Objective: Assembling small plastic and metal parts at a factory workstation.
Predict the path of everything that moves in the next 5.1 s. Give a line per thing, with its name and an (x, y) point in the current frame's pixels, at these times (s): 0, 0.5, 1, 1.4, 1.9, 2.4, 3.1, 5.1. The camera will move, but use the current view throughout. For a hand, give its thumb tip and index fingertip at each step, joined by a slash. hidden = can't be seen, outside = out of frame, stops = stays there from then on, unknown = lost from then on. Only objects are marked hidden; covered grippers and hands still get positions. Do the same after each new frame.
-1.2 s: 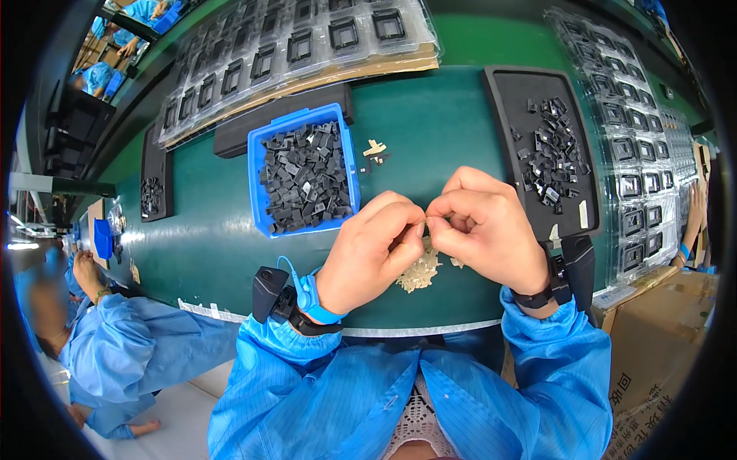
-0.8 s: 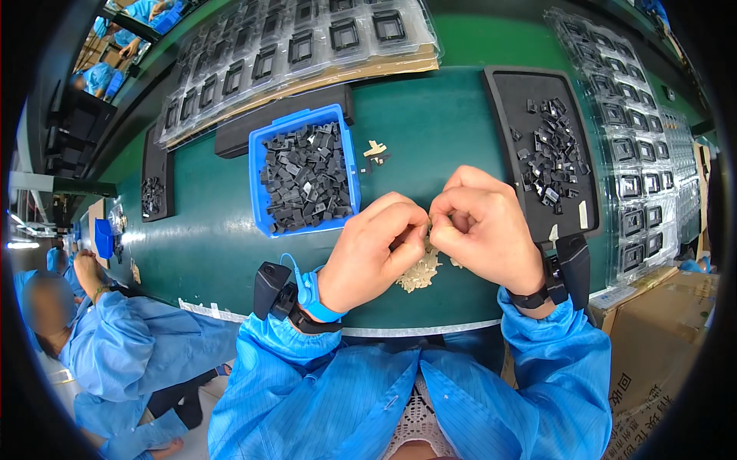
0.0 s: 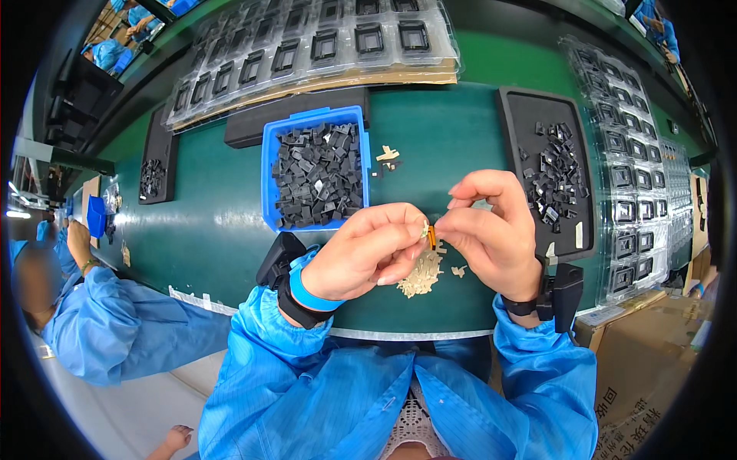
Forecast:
small adhesive-backed metal piece: (432, 236) (440, 249) (450, 250) (455, 250) (453, 237) (456, 191) (450, 186) (429, 211)
beige backing paper scrap: (425, 230) (435, 239) (444, 251) (449, 252) (433, 258) hidden hidden hidden
left hand: (417, 223)/(422, 240) (425, 240)/(425, 261) (438, 261)/(434, 244) (440, 259)/(434, 245) (428, 259)/(419, 257) (429, 271)/(416, 264) (393, 249)/(393, 243) (420, 221)/(427, 205)
right hand: (437, 233)/(441, 217) (435, 241)/(441, 231) (439, 251)/(450, 243) (440, 251)/(453, 241) (452, 234)/(464, 230) (458, 192)/(470, 195) (455, 189)/(466, 190) (438, 219)/(448, 176)

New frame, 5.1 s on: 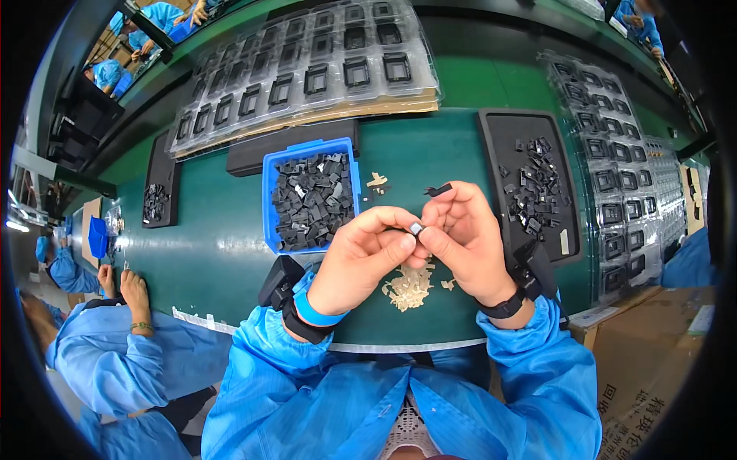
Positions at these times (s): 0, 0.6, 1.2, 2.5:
small black plastic clip: (438, 190) (434, 196) (421, 223) (420, 226)
left hand: (408, 238)/(414, 223) (396, 232)/(406, 222) (396, 230)/(399, 220) unknown
right hand: (424, 235)/(431, 196) (416, 246)/(427, 200) (426, 236)/(436, 232) (423, 237)/(433, 233)

